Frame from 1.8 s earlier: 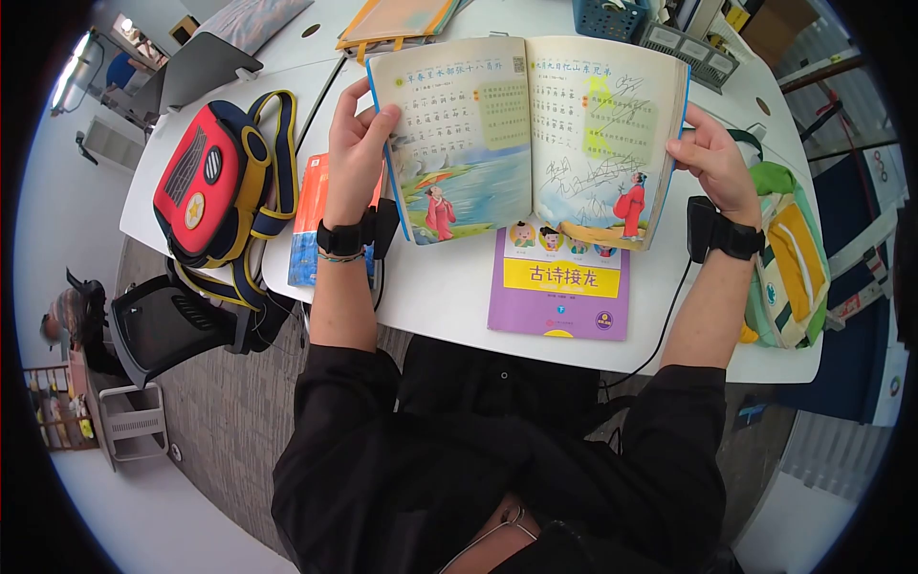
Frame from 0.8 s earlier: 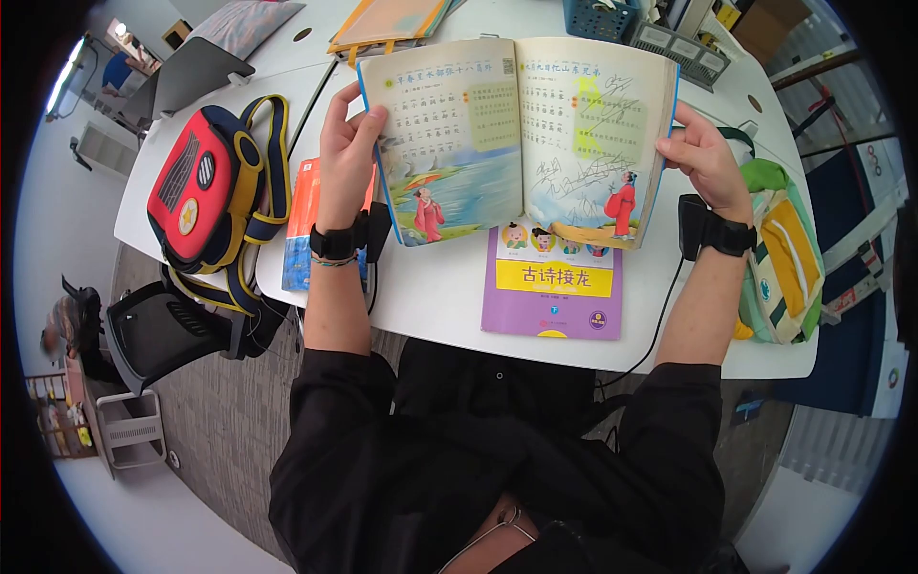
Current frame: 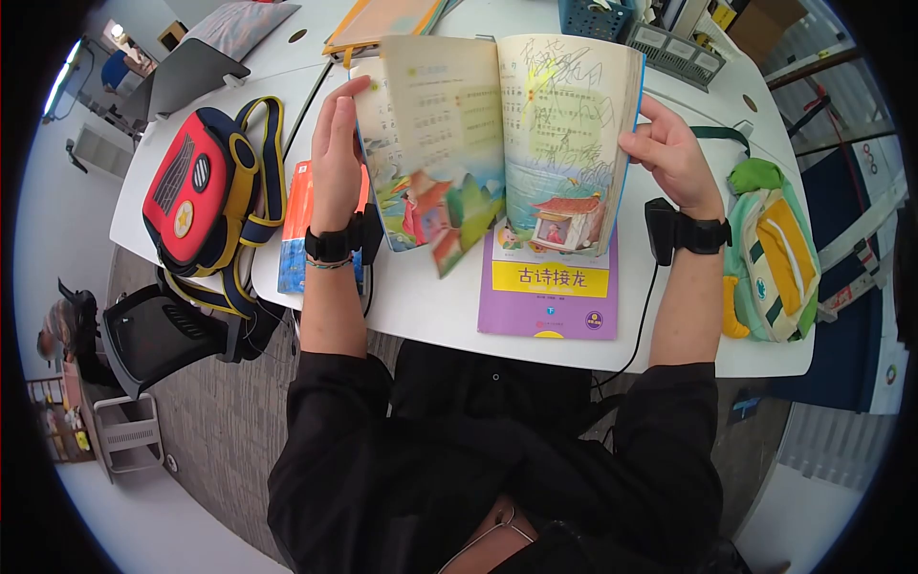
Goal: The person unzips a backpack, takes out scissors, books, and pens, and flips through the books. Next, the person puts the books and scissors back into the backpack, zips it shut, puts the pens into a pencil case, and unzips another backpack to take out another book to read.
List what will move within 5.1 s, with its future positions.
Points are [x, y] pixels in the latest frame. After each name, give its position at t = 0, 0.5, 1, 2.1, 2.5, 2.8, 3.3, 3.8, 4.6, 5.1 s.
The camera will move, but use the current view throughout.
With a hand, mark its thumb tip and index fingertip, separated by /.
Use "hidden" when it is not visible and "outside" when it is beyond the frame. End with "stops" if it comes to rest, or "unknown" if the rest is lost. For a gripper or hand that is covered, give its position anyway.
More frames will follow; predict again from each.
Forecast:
blue illustrated poetry book: [503, 138] [510, 139] [508, 137] [503, 139] [503, 139] [504, 140] [504, 139] [514, 138] [576, 155] [541, 143]
left hand: [350, 100]/[364, 80] [359, 104]/[368, 111] [363, 104]/[363, 80] [362, 110]/[353, 77] [368, 111]/[365, 79] [372, 110]/[368, 82] [371, 107]/[367, 81] [388, 111]/[402, 117] [490, 226]/[510, 204] [446, 153]/[455, 142]
right hand: [623, 138]/[604, 97] [639, 137]/[621, 98] [634, 140]/[613, 98] [626, 142]/[604, 99] [628, 144]/[603, 101] [628, 144]/[604, 102] [634, 146]/[610, 99] [643, 136]/[624, 98] [661, 142]/[650, 115] [662, 140]/[650, 114]

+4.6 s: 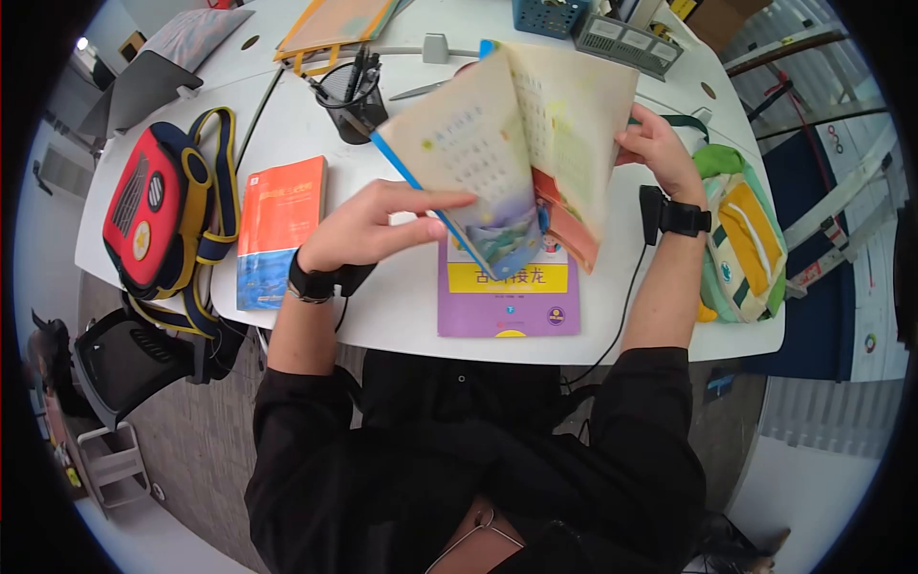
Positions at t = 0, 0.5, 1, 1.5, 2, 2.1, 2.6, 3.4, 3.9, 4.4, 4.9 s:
blue illustrated poetry book: [528, 151] [491, 140] [490, 137] [489, 137] [489, 138] [489, 138] [481, 134] [467, 132] [469, 132] [467, 133] [488, 120]
left hand: [441, 229]/[461, 205] [394, 157]/[402, 145] [385, 148]/[385, 136] [382, 152]/[393, 136] [384, 152]/[396, 138] [383, 152]/[397, 137] [364, 132]/[380, 121] [348, 121]/[342, 92] [356, 130]/[326, 76] [354, 130]/[337, 90] [361, 130]/[365, 115]
right hand: [616, 133]/[605, 106] [617, 131]/[605, 106] [621, 130]/[605, 106] [618, 126]/[604, 101] [618, 128]/[605, 101] [619, 128]/[605, 100] [610, 134]/[594, 93] [594, 132]/[576, 92] [602, 130]/[584, 92] [603, 129]/[585, 92] [635, 130]/[621, 90]

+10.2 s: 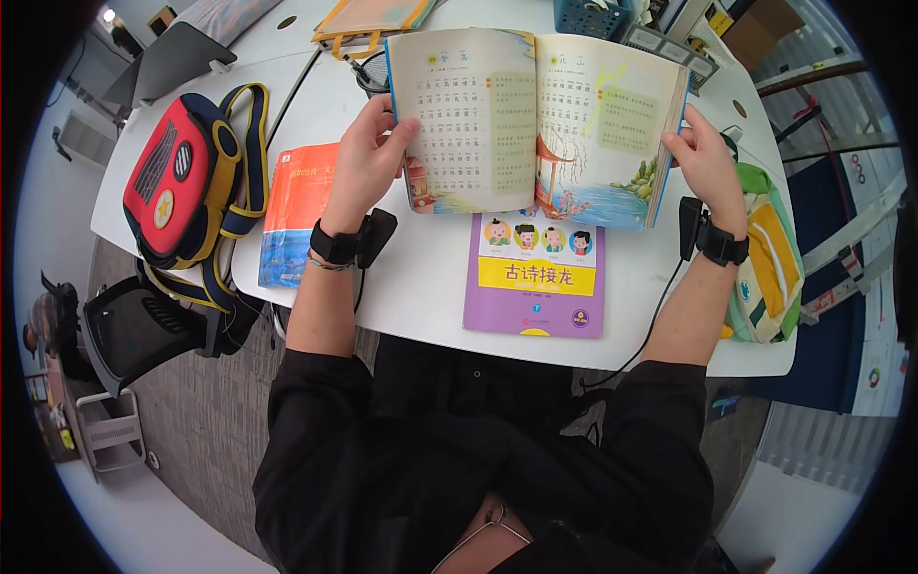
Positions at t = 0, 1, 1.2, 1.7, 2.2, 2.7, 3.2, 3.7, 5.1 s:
left hand: [413, 120]/[412, 111] [406, 116]/[401, 111] [409, 114]/[404, 110] [417, 118]/[418, 109] [418, 113]/[417, 98] [420, 111]/[427, 95] [423, 110]/[431, 96] [423, 111]/[429, 97] [413, 107]/[417, 97]
right hand: [665, 134]/[663, 113] [674, 160]/[673, 130] [671, 164]/[670, 129] [668, 168]/[664, 137] [671, 163]/[674, 136] [672, 163]/[672, 139] [667, 165]/[669, 139] [667, 168]/[666, 142] [657, 177]/[651, 148]

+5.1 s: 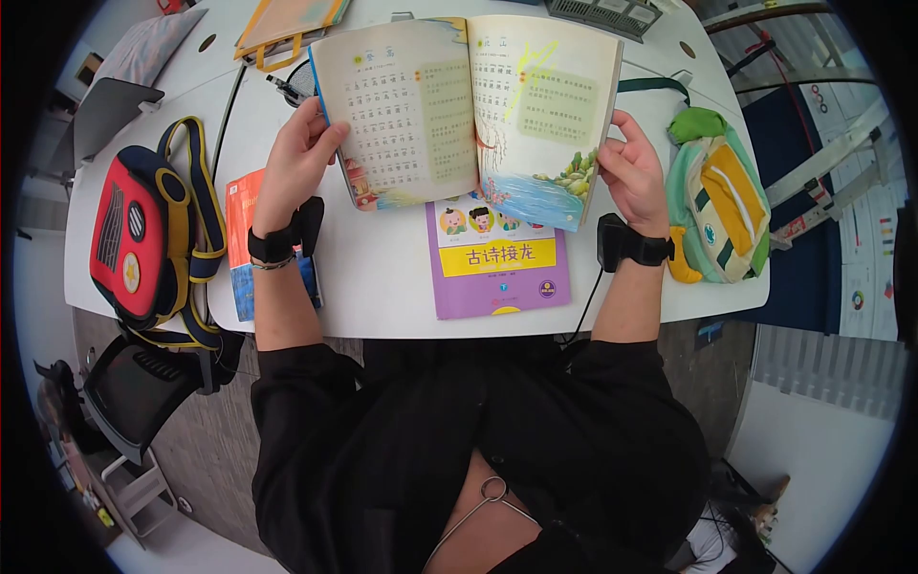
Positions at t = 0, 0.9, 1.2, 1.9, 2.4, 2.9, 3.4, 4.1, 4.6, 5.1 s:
left hand: [343, 120]/[346, 107] [327, 114]/[340, 104] [336, 116]/[339, 123] [336, 119]/[333, 131] [336, 120]/[333, 130] [336, 120]/[333, 130] [335, 119]/[333, 131] [338, 117]/[334, 124] [337, 119]/[324, 110] [335, 122]/[339, 120]

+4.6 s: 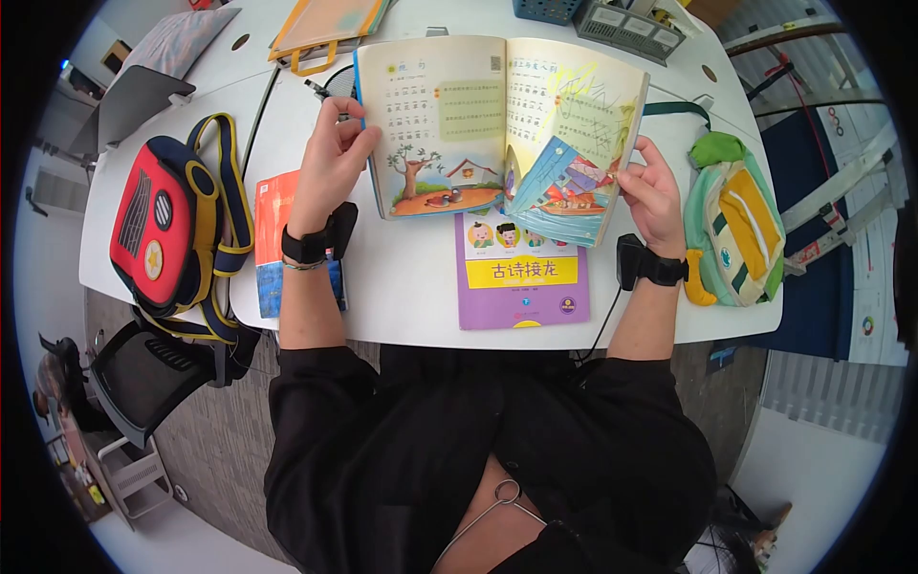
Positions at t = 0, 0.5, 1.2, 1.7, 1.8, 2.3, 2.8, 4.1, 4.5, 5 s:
left hand: [375, 128]/[363, 118] [373, 131]/[377, 128] [378, 123]/[378, 127] [380, 127]/[379, 134] [389, 137]/[387, 141] [400, 158]/[403, 149] [389, 170]/[404, 157] [384, 144]/[391, 127] [392, 134]/[387, 143] [389, 137]/[380, 148]

